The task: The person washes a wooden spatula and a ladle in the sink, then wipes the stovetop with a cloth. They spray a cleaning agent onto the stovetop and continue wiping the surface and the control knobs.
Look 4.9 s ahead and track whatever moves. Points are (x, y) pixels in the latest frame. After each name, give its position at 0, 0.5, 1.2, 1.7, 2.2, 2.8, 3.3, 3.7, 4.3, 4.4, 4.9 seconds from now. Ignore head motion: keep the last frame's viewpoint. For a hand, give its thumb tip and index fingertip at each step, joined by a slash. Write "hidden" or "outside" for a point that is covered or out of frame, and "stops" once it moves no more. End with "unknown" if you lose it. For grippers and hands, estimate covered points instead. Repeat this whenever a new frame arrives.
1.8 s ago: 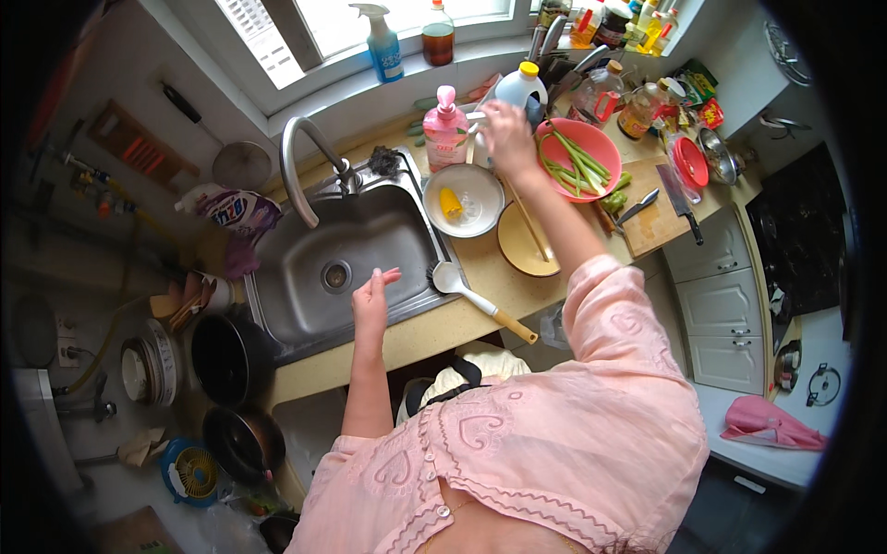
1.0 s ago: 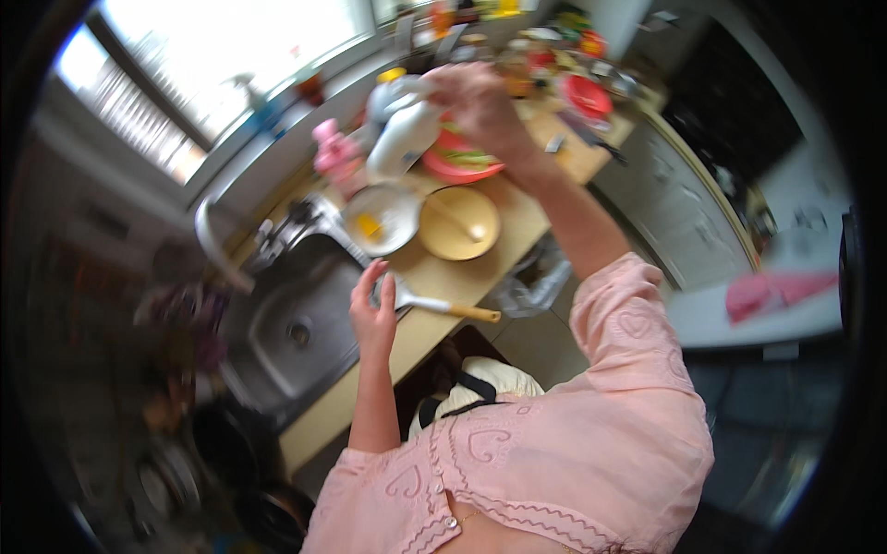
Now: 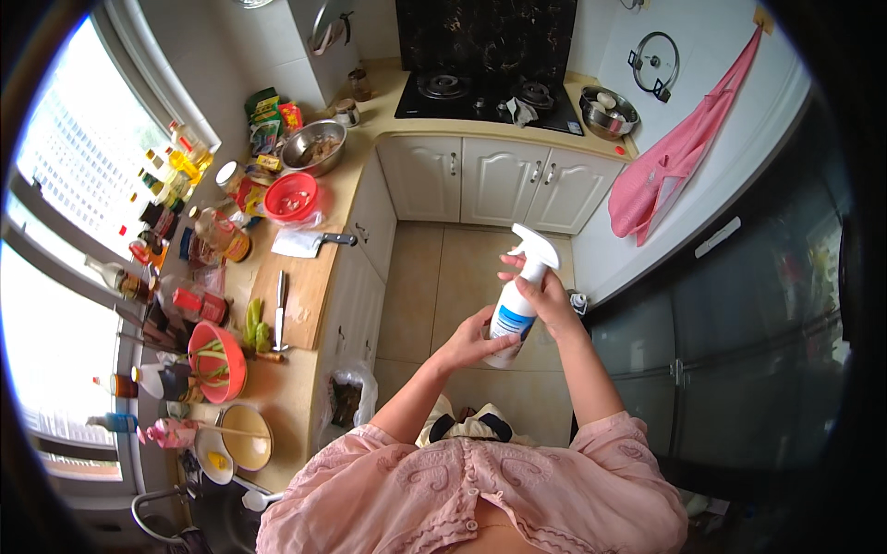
white spray bottle with blue label: (516, 306) (513, 179) (539, 100) (533, 104) (525, 117) (520, 116) (517, 115) (510, 117) (513, 125) (512, 122) (515, 116)
gray-green cloth: (521, 111) (521, 111) (521, 111) (514, 125) (430, 130) stops
left hand: (516, 337)/(511, 313) (513, 205)/(511, 193) (518, 133)/(518, 123) (511, 137)/(512, 132) (438, 137)/(435, 134) stops
right hand: (519, 279)/(518, 250) (507, 148)/(506, 139) (525, 85)/(521, 83) (519, 92)/(515, 91) (509, 102)/(508, 104) (507, 101)/(506, 102) (505, 101)/(504, 101) (502, 102)/(502, 100) (505, 108)/(507, 107) (505, 106)/(507, 104) (506, 99)/(507, 98)

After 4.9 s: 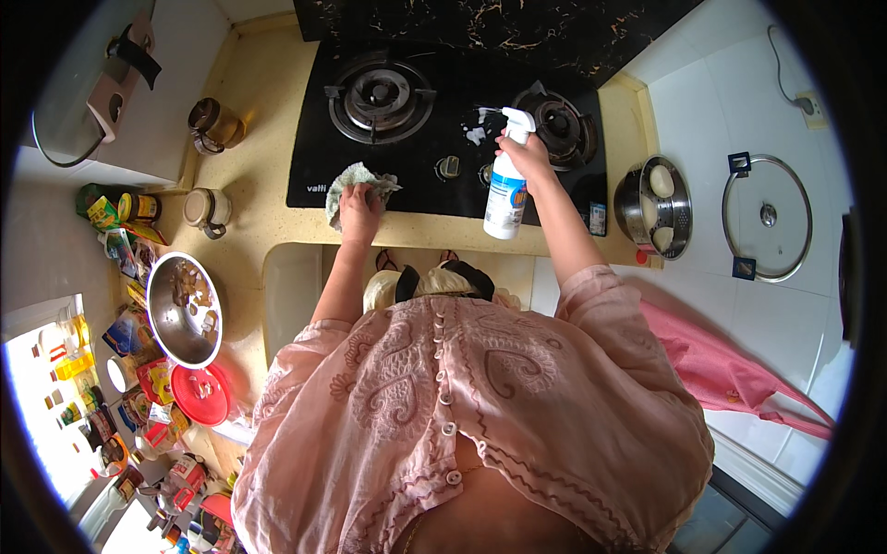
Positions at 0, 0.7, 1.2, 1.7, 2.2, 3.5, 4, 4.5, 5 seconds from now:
white spray bottle with blue label: (509, 180) (504, 144) (488, 125) (481, 112) (475, 97) (366, 112) (364, 100) (386, 83) (477, 82)
left hand: (376, 199)/(370, 188) (376, 198)/(371, 191) (377, 199)/(371, 190) (376, 200)/(372, 192) (380, 199)/(376, 192) (395, 202)/(391, 193) stops
right hand: (501, 142)/(502, 132) (492, 105)/(494, 100) (473, 86)/(475, 84) (464, 76)/(468, 73) (454, 61)/(457, 53) (333, 85)/(341, 80) (338, 66)/(349, 63) (360, 46)/(369, 47) (458, 43)/(457, 39)

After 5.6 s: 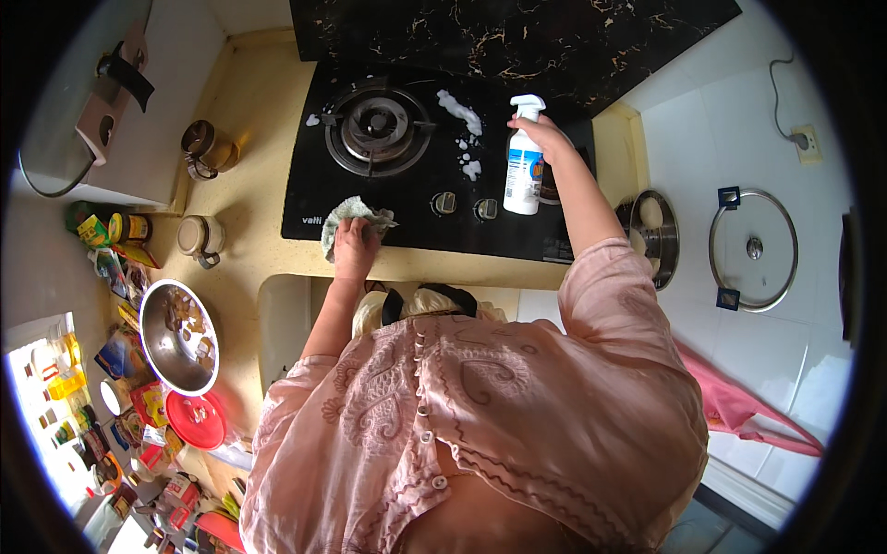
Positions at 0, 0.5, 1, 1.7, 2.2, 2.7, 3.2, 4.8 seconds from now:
white spray bottle with blue label: (525, 159) (523, 162) (521, 159) (494, 219) (444, 246) (387, 233) (380, 236) (373, 206)
gray-green cloth: (355, 222) (350, 221) (349, 222) (349, 223) (313, 240) (309, 241) (311, 241) hidden
left hand: (372, 233)/(367, 224) (368, 235)/(361, 224) (368, 234)/(361, 223) (368, 236)/(362, 229) (333, 252)/(322, 244) stops
right hand: (512, 123)/(511, 118) (509, 125)/(506, 117) (505, 126)/(502, 118) (462, 196)/(455, 187) (413, 226)/(409, 211) (351, 210)/(354, 199) (342, 218)/(343, 204) (339, 177)/(344, 170)

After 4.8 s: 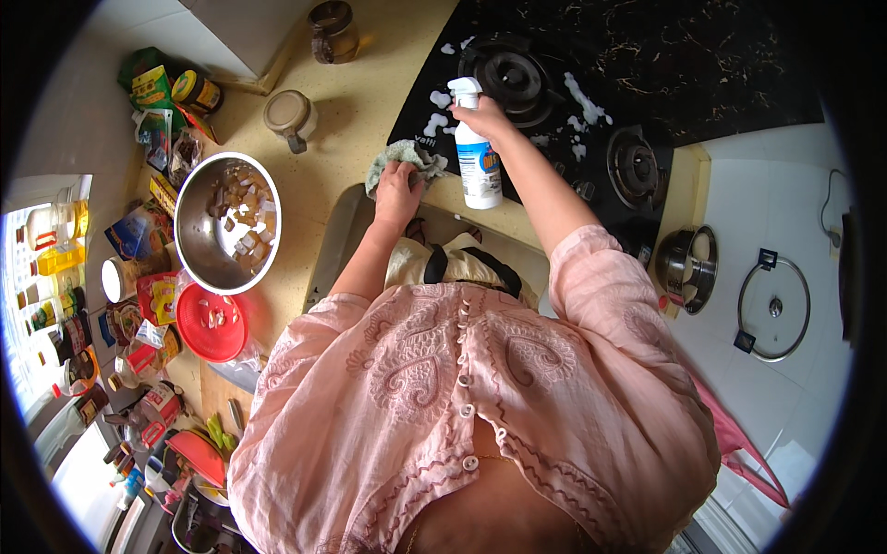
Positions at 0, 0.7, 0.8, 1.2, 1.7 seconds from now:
white spray bottle with blue label: (475, 150) (501, 201) (504, 210) (526, 232) (535, 250)
right hand: (453, 111)/(455, 107) (474, 168)/(473, 159) (482, 178)/(481, 170) (512, 205)/(512, 193) (528, 218)/(531, 207)

